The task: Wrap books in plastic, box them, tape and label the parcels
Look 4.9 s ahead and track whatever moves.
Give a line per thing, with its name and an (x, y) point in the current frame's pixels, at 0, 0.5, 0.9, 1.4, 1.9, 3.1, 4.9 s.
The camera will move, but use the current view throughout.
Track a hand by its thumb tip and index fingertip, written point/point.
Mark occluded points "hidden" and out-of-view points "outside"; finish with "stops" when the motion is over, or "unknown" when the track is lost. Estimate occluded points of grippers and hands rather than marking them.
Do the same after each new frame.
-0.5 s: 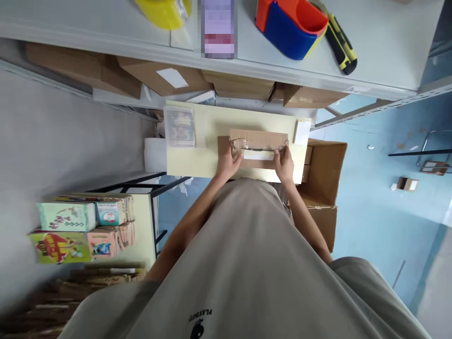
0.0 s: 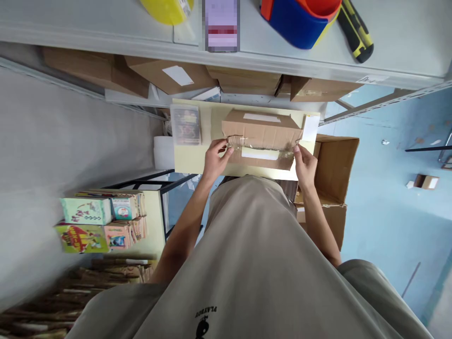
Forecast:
plastic-wrapped book: (186, 124) (186, 124) (186, 124) (186, 124) (186, 124) (186, 124) (175, 112)
left hand: (232, 148)/(231, 145) (226, 161)/(230, 158) (224, 131)/(222, 125) (229, 144)/(217, 131) (243, 142)/(243, 144) (199, 134)/(192, 126) (193, 138)/(176, 115)
right hand: (295, 147)/(287, 146) (289, 150)/(280, 152) (290, 140)/(286, 135) (287, 149)/(296, 137) (272, 137)/(267, 134) (265, 134)/(265, 126) (173, 130)/(177, 130)

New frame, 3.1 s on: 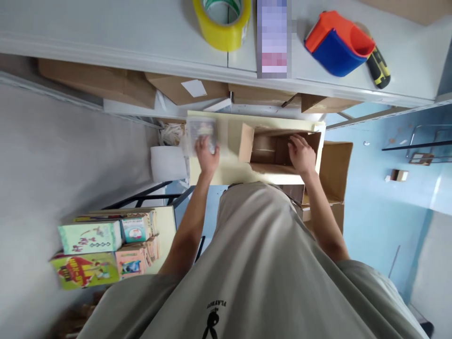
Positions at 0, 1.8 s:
plastic-wrapped book: (202, 135) (202, 124)
left hand: (220, 145)/(211, 137) (227, 151)/(207, 129)
right hand: (291, 144)/(287, 136) (206, 144)/(208, 143)

